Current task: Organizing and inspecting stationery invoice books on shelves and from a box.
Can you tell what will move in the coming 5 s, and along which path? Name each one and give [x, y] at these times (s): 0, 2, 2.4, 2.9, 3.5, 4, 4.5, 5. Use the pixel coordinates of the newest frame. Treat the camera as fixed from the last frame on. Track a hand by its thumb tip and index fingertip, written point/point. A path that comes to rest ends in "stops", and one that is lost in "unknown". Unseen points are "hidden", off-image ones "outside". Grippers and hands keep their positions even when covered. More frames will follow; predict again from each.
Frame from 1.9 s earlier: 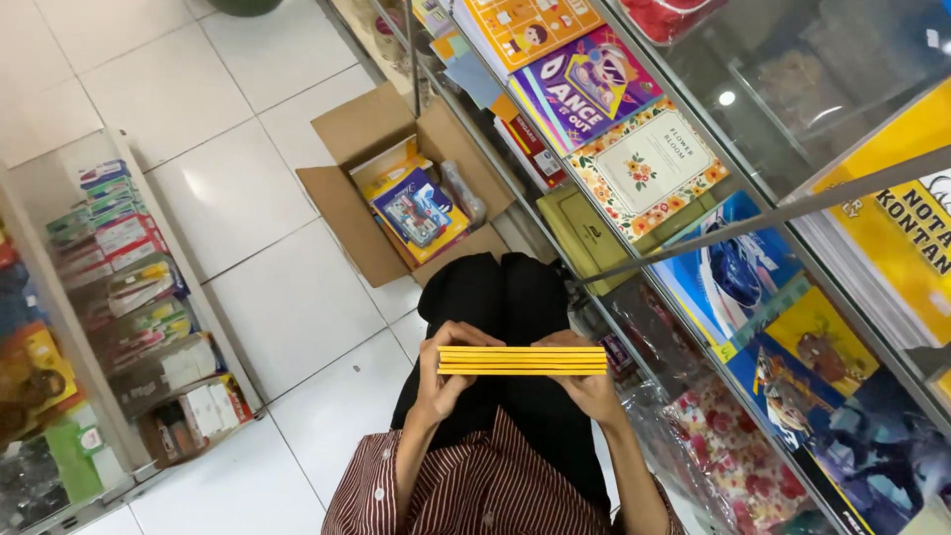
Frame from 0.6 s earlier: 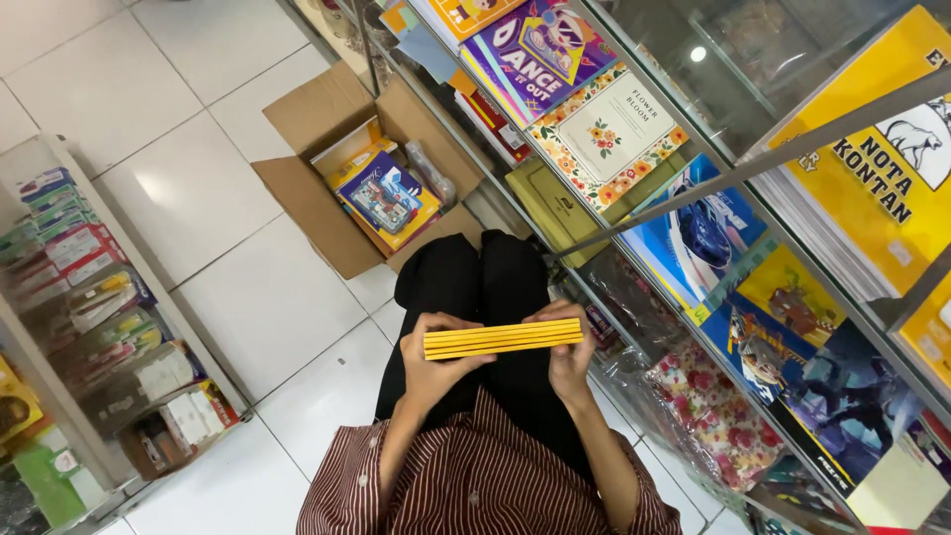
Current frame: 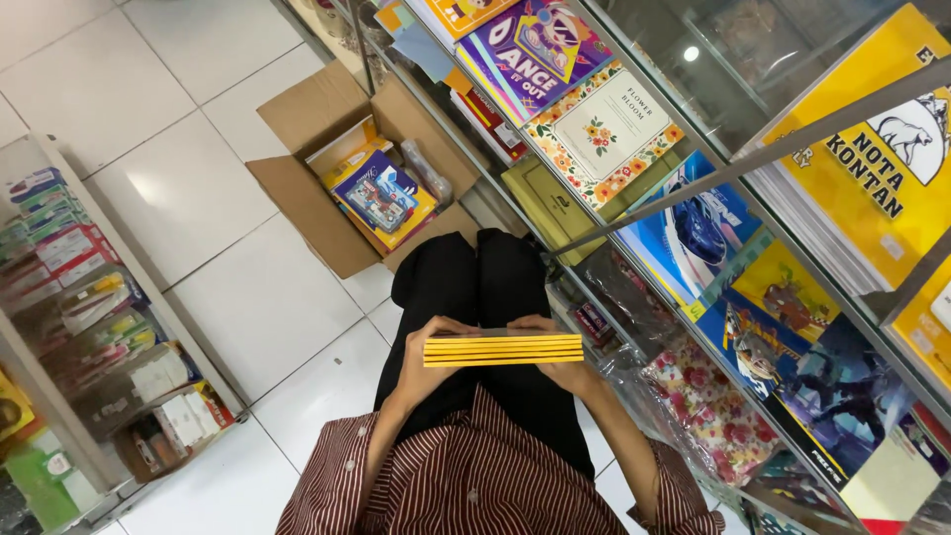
bunch of large yellow Nota Kontan invoice books: [502, 349] hidden [872, 156] [844, 143] [814, 145] [801, 146] stops
left hand: [476, 348]/[463, 330] [661, 11]/[683, 6] outside/[752, 30] [760, 17]/[766, 55] [754, 23]/[746, 64] [744, 22]/[748, 68] [734, 21]/[739, 65] [735, 16]/[745, 66]

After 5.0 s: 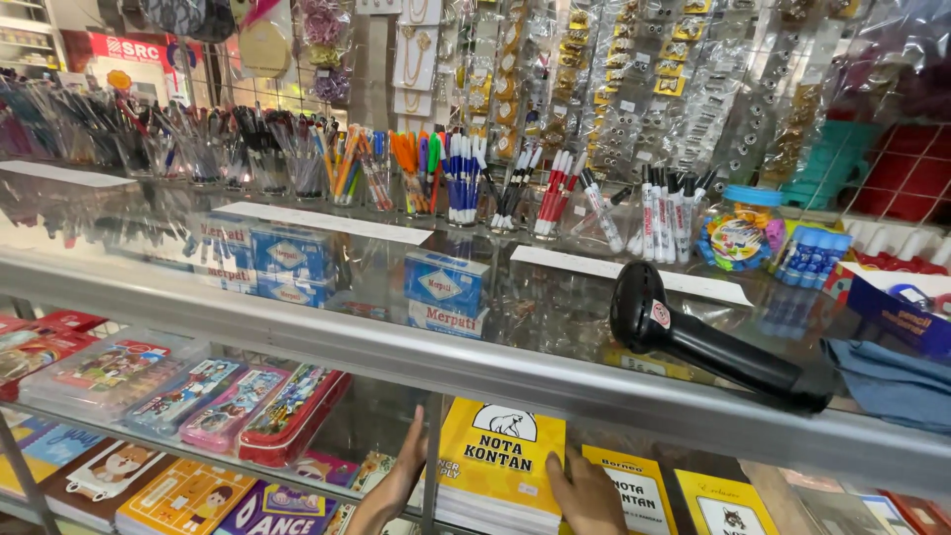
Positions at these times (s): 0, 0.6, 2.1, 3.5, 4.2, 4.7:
left hand: [414, 415]/[450, 426] [410, 419]/[443, 425] [427, 428]/[445, 428] [439, 438]/[444, 429] [417, 439]/[439, 431] [429, 447]/[448, 428]
right hand: [551, 458]/[560, 448] [550, 460]/[564, 449] [538, 450]/[560, 418] [538, 447]/[560, 416] [541, 476]/[562, 445] [541, 483]/[559, 448]

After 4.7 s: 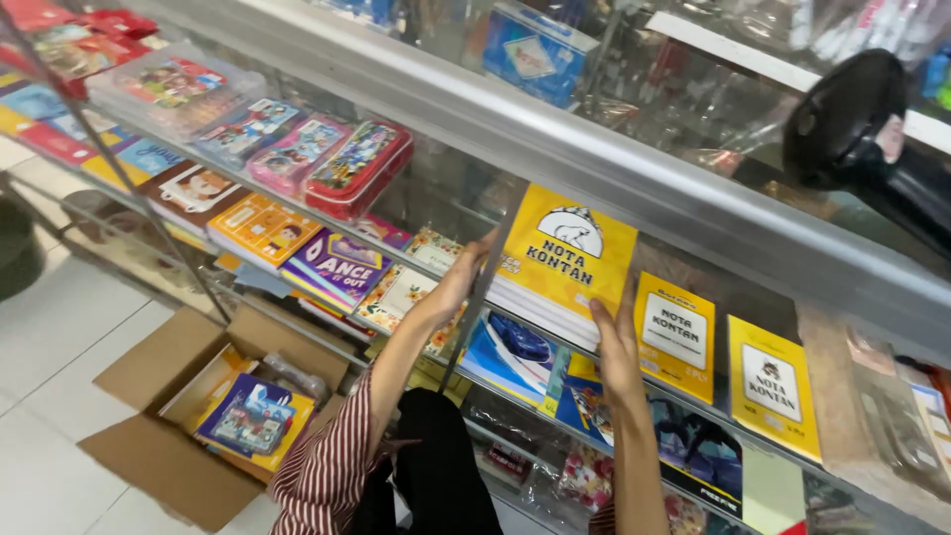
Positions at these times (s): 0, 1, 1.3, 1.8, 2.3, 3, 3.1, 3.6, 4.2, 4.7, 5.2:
bunch of large yellow Nota Kontan invoice books: [565, 256] hidden hidden hidden hidden hidden hidden hidden hidden [568, 287] [568, 287]
bunch of large yellow Nota Kontan invoice books: [211, 386] [211, 386] [211, 386] [211, 386] [225, 379] [198, 365] [203, 371] [168, 389] outside [276, 514] outside
left hand: [483, 240]/[503, 225] outside [258, 477]/[257, 475] [283, 432]/[274, 445] [224, 411]/[221, 432] [188, 411]/[173, 393] [189, 406]/[182, 395] [153, 434]/[144, 416] outside/[147, 519] outside outside
right hand: [597, 302]/[623, 272] [314, 376]/[317, 383] [305, 401]/[302, 391] [306, 401]/[302, 384] [255, 365]/[276, 348] [245, 348]/[230, 338] [239, 356]/[225, 345] [216, 363]/[203, 361] [285, 433]/[253, 455] [351, 487]/[347, 445] [363, 525]/[362, 491]

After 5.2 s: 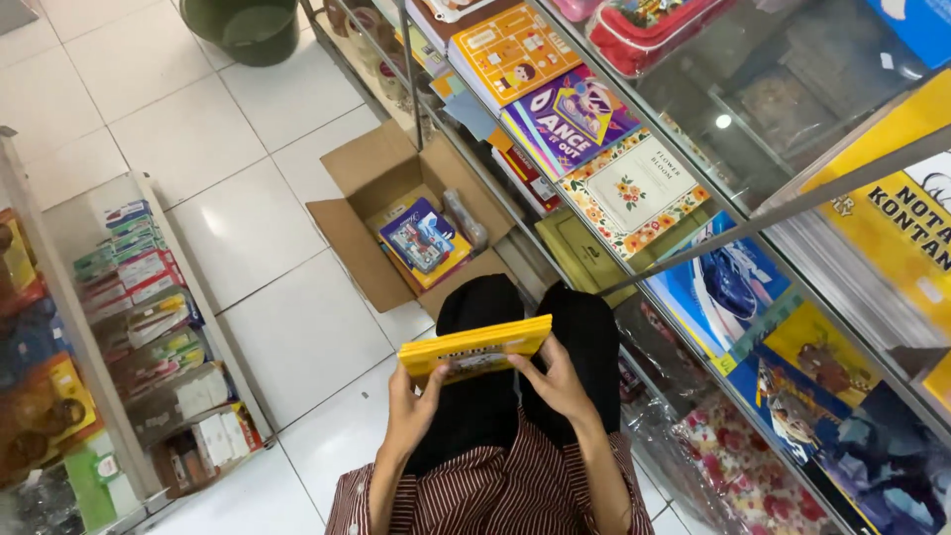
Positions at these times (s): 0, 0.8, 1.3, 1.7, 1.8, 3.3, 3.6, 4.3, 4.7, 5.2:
bunch of large yellow Nota Kontan invoice books: [475, 349] [472, 351] [472, 358] [463, 357] [455, 361] [605, 350] [845, 397] [929, 268] outside [889, 174]
left hand: [445, 364]/[436, 350] [415, 354]/[424, 331] [402, 345]/[424, 350] [383, 346]/[408, 351] [374, 351]/[399, 349] [545, 337]/[539, 311] [668, 349]/[669, 321] [737, 43]/[758, 63] [767, 84]/[772, 105] [775, 95]/[793, 133]
right hand: [512, 358]/[517, 332] [540, 358]/[514, 336] [535, 342]/[510, 340] [493, 364]/[496, 348] [491, 372]/[493, 354] unknown

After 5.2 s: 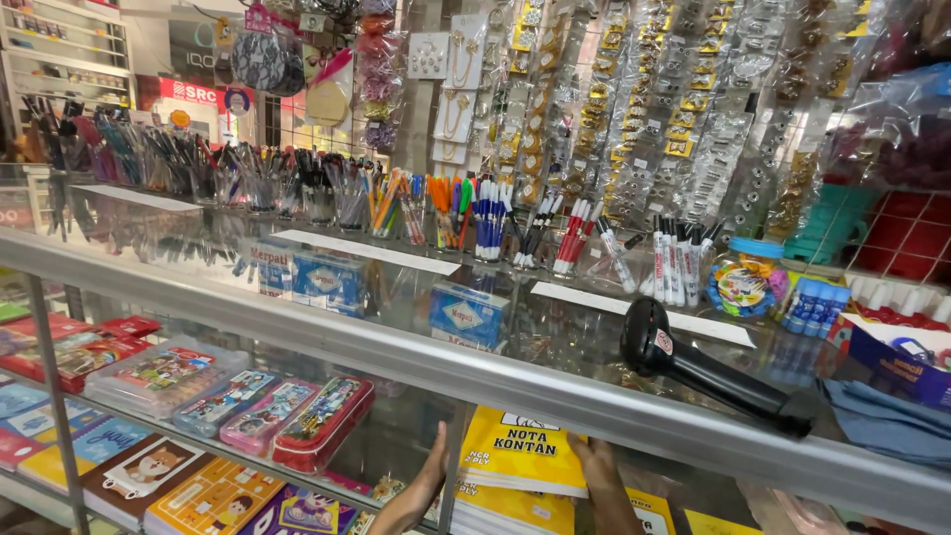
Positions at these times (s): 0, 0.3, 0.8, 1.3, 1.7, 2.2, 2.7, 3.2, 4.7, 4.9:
bunch of large yellow Nota Kontan invoice books: [525, 447] [523, 453] [520, 454] [519, 460] [513, 463] [513, 458] [514, 459] [513, 458] [513, 471] [515, 475]
left hand: [438, 433]/[472, 445] [440, 432]/[470, 438] [435, 432]/[469, 439] [428, 429]/[458, 439] [434, 433]/[457, 435] [444, 440]/[453, 436] [448, 448]/[456, 438] [444, 440]/[454, 434] [447, 447]/[472, 449] [447, 461]/[471, 461]
right hand: [571, 435]/[572, 428] [567, 438]/[577, 428] [565, 448]/[565, 448] [567, 456]/[576, 453] [562, 466]/[569, 464] [571, 452]/[575, 443] [565, 461]/[576, 442] [563, 457]/[574, 436] [575, 476]/[568, 454] [565, 488]/[572, 455]

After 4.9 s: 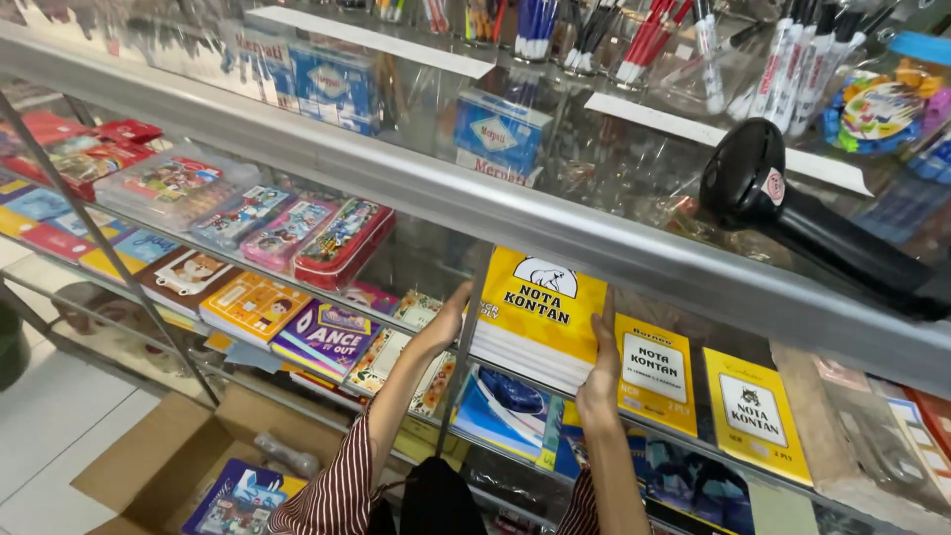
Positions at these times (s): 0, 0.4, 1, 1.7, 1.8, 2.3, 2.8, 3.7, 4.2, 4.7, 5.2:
bunch of large yellow Nota Kontan invoice books: [541, 302] [542, 304] [553, 282] [553, 282] [553, 282] [553, 282] [553, 282] [553, 282] [553, 282] [553, 282] hidden
bunch of small yellow Nota Kontan invoice books: hidden hidden hidden [206, 472] [206, 472] [206, 472] [235, 465] [159, 441] [250, 462] outside outside
left hand: [470, 283]/[495, 283] [467, 285]/[492, 284] [430, 302]/[462, 292] outside outside [200, 518]/[195, 515] [247, 484]/[237, 476] [174, 475]/[153, 466] [255, 489]/[221, 469] outside/[390, 496] outside
right hand: [595, 319]/[606, 287] [598, 321]/[607, 291] [647, 395]/[662, 386] [298, 419]/[295, 428] [278, 444]/[278, 445] [261, 447]/[265, 438] [262, 447]/[274, 451] [209, 448]/[217, 431] [287, 466]/[292, 451] outside/[373, 513] outside

